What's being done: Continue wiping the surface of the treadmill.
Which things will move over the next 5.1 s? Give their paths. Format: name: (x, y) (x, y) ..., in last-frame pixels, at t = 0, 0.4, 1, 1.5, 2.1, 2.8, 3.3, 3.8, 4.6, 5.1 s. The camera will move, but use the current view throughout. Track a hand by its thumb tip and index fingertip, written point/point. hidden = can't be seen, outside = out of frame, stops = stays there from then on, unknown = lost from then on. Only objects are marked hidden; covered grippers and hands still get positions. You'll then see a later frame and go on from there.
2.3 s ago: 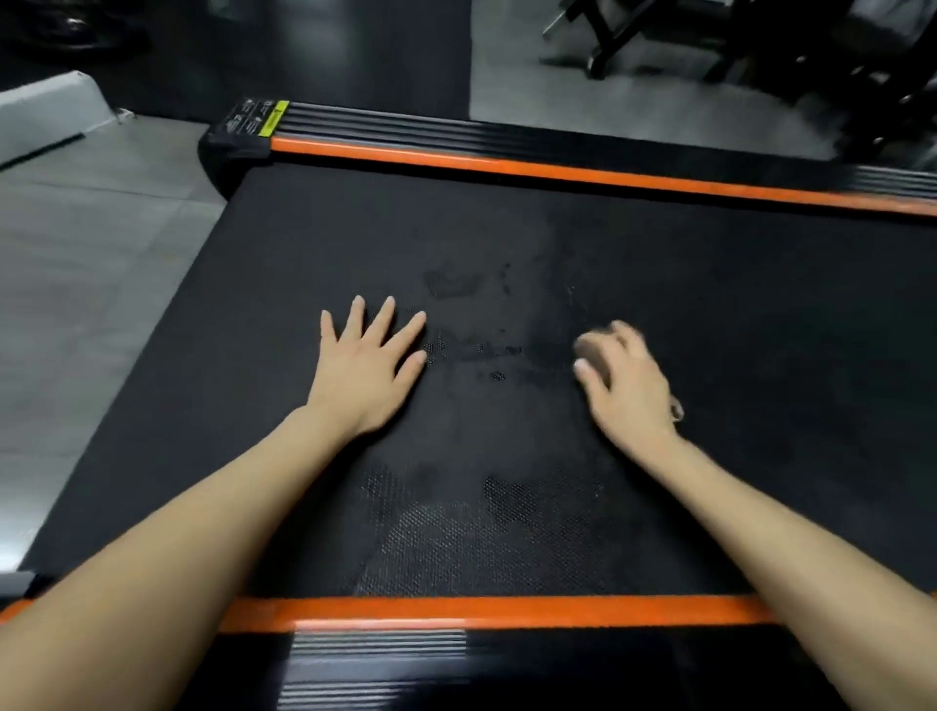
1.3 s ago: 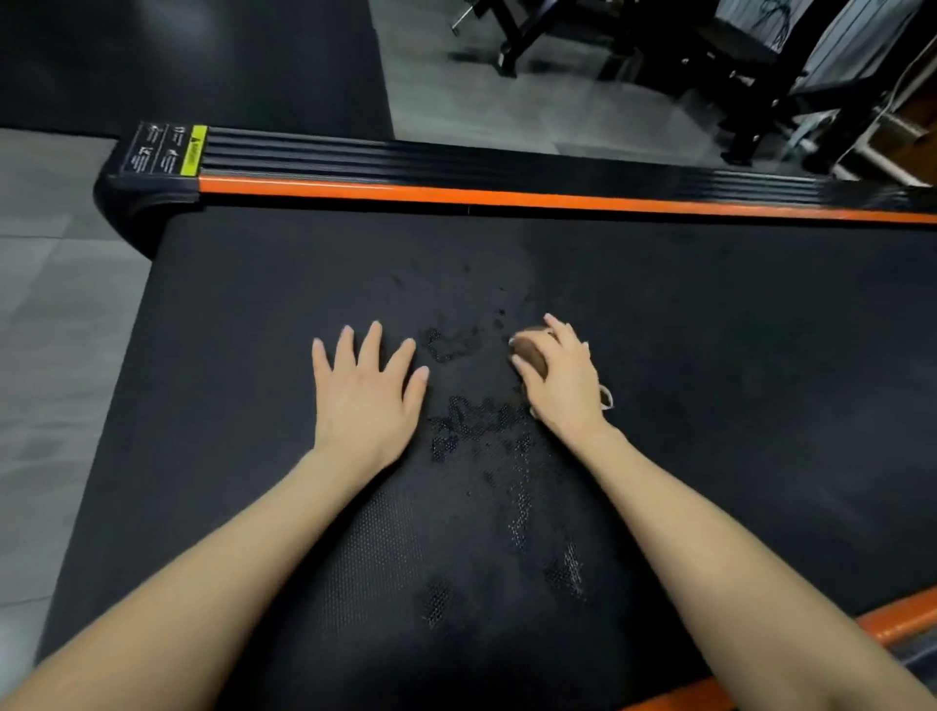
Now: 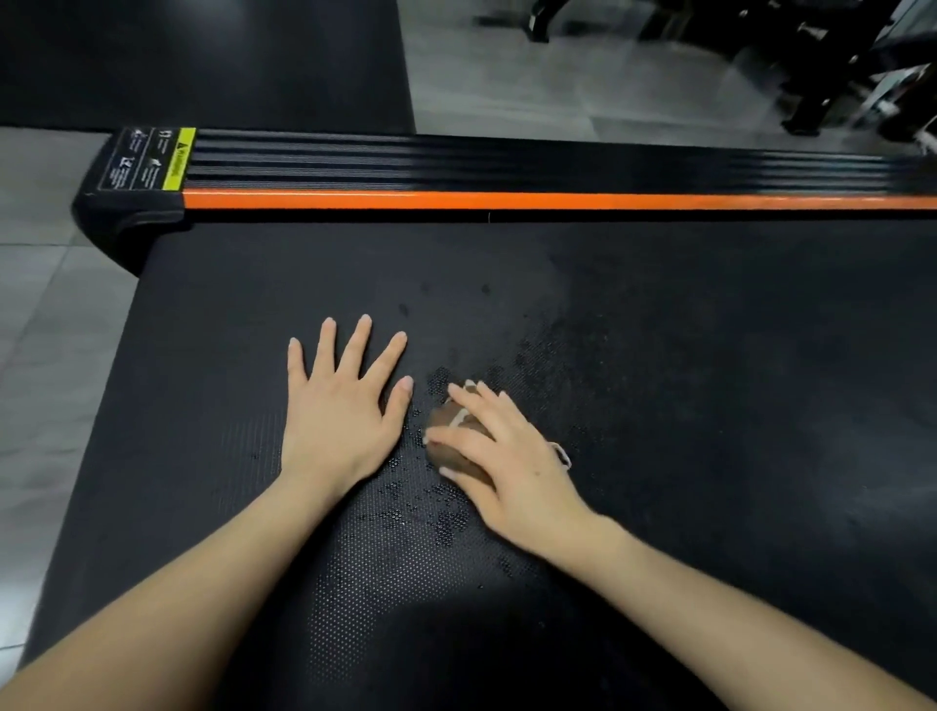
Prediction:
brown towel with white trim: (466, 437) (519, 283) (449, 264) (498, 224) (477, 236) (466, 363) (469, 428) (652, 643) (537, 685) (512, 531)
left hand: (407, 378)/(396, 334) (408, 378)/(398, 338) (407, 375)/(398, 333) (407, 376)/(398, 335) (409, 377)/(403, 328) (404, 375)/(399, 328) (347, 510)/(350, 444) (316, 588)/(319, 502) (312, 587)/(314, 500) (315, 595)/(315, 496)
right hand: (439, 468)/(424, 438) (496, 288)/(505, 275) (435, 265)/(447, 244) (477, 219)/(501, 207) (461, 246)/(464, 228) (439, 376)/(439, 353) (442, 446)/(440, 414) (613, 656)/(609, 602) outside/(446, 655) (467, 578)/(457, 512)

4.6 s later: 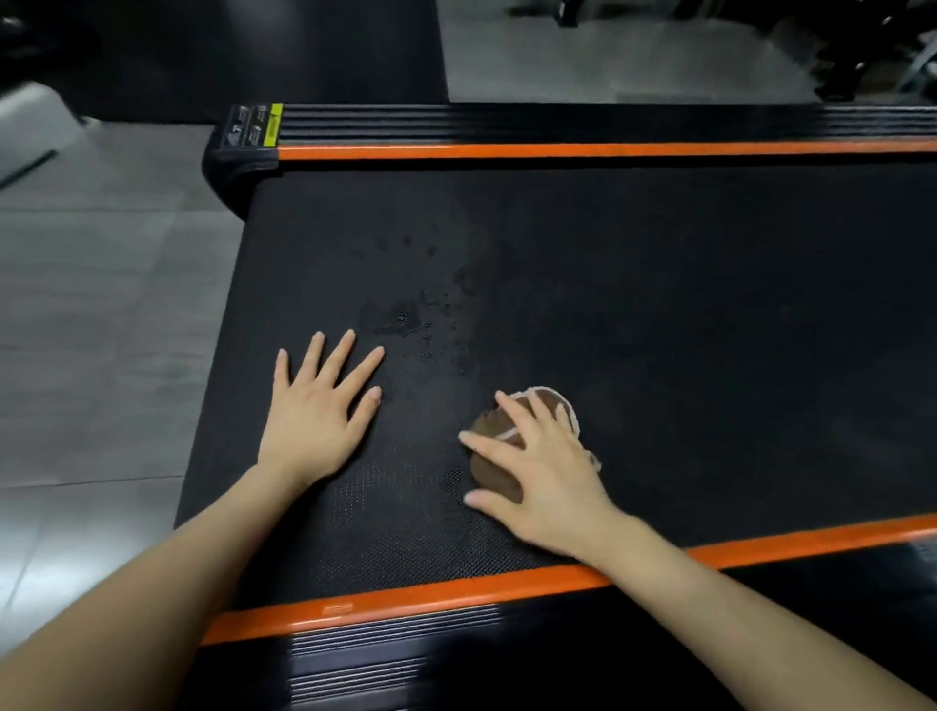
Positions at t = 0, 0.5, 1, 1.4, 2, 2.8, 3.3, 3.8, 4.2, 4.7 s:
brown towel with white trim: (521, 440) (512, 368) (453, 384) (461, 374) (409, 355) (415, 248) (419, 198) (455, 181) (393, 244) (424, 253)
left hand: (376, 387)/(375, 346) (377, 390)/(376, 342) (360, 369)/(360, 324) (352, 303)/(351, 267) (348, 301)/(334, 268) (353, 306)/(338, 278) (354, 308)/(339, 282) (355, 310)/(339, 281) (354, 306)/(339, 278) (351, 301)/(338, 268)
right hand: (465, 483)/(463, 431) (479, 393)/(474, 357) (427, 390)/(422, 367) (425, 397)/(432, 351) (393, 386)/(379, 354) (389, 264)/(391, 244) (393, 210)/(395, 197) (441, 164)/(452, 169) (372, 254)/(375, 257) (397, 262)/(408, 249)

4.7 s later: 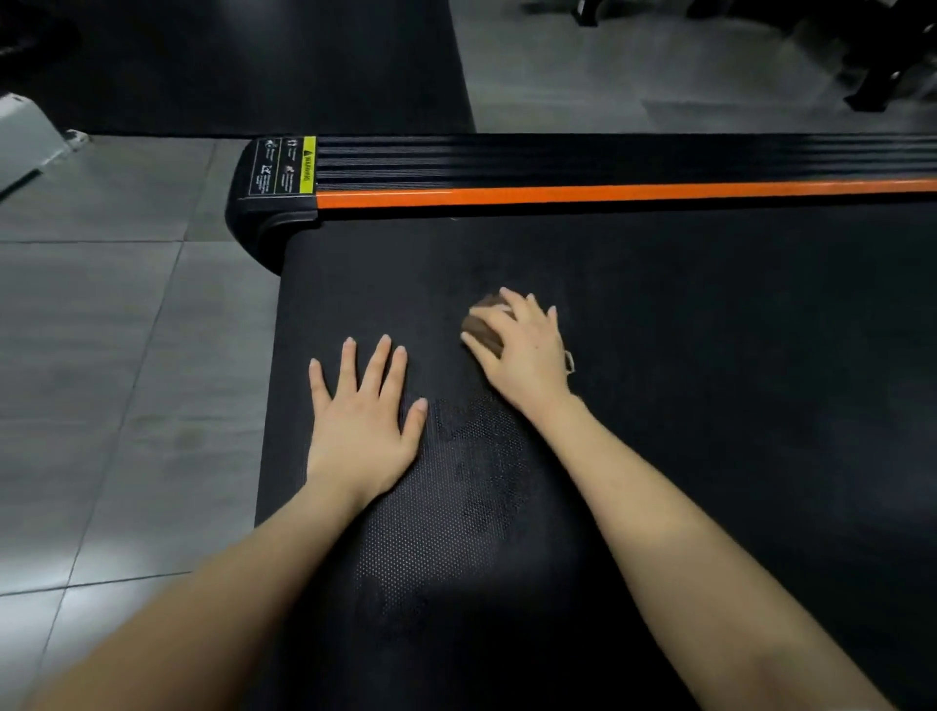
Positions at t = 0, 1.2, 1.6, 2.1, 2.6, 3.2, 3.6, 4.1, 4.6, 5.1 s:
brown towel with white trim: (495, 324) (526, 651) (451, 389) (422, 346) (523, 279) (405, 248) (448, 236) (341, 260) (333, 262) (379, 342)
left hand: (423, 396)/(398, 346) (315, 490)/(264, 455) (301, 488)/(256, 454) (304, 490)/(260, 453) (315, 386)/(280, 348) stops
right hand: (465, 336)/(474, 316) (497, 694)/(472, 652) (433, 415)/(422, 395) (425, 375)/(402, 353) (509, 298)/(499, 279) (398, 268)/(384, 251) (439, 254)/(426, 228) (313, 280)/(308, 267) (321, 285)/(306, 272) (367, 375)/(344, 356)

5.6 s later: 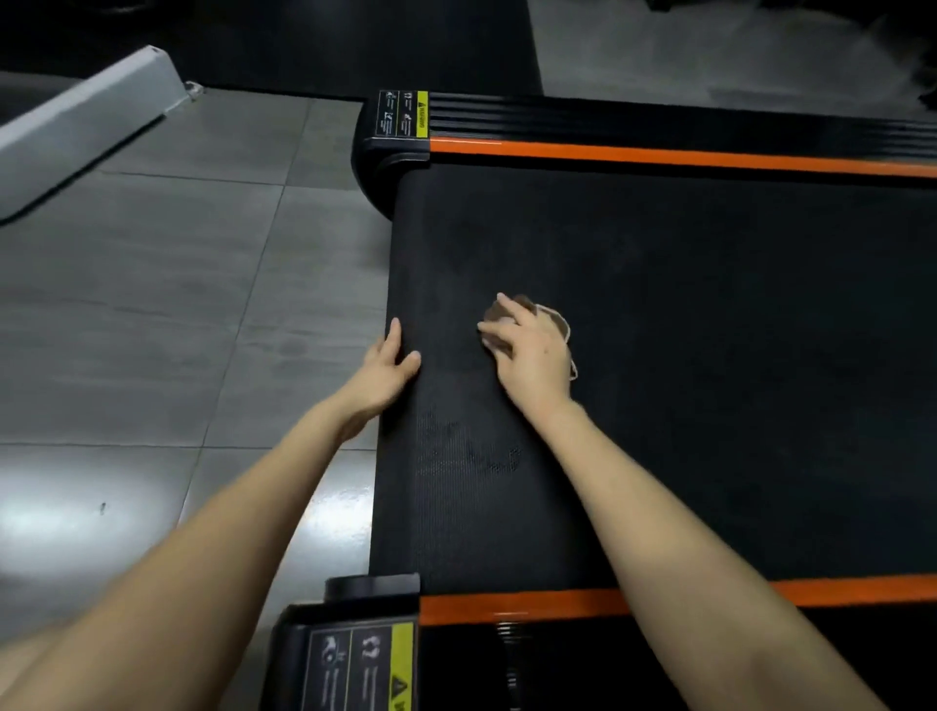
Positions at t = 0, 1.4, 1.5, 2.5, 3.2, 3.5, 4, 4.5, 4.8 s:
brown towel with white trim: (515, 324) (492, 507) (429, 491) (477, 247) (512, 178) (517, 212) (580, 443) (517, 414) (518, 410)
left hand: (419, 346)/(397, 318) (361, 378)/(392, 380) (342, 366)/(373, 372) (405, 287)/(390, 281) (433, 290)/(389, 276) (420, 290)/(389, 279) (412, 326)/(401, 311) (392, 397)/(398, 394) (369, 397)/(371, 406)
right hand: (490, 347)/(481, 335) (472, 560)/(450, 545) (424, 540)/(390, 534) (465, 265)/(455, 253) (504, 190)/(490, 179) (502, 234)/(493, 227) (589, 482)/(551, 469) (504, 443)/(489, 424) (507, 452)/(482, 426)

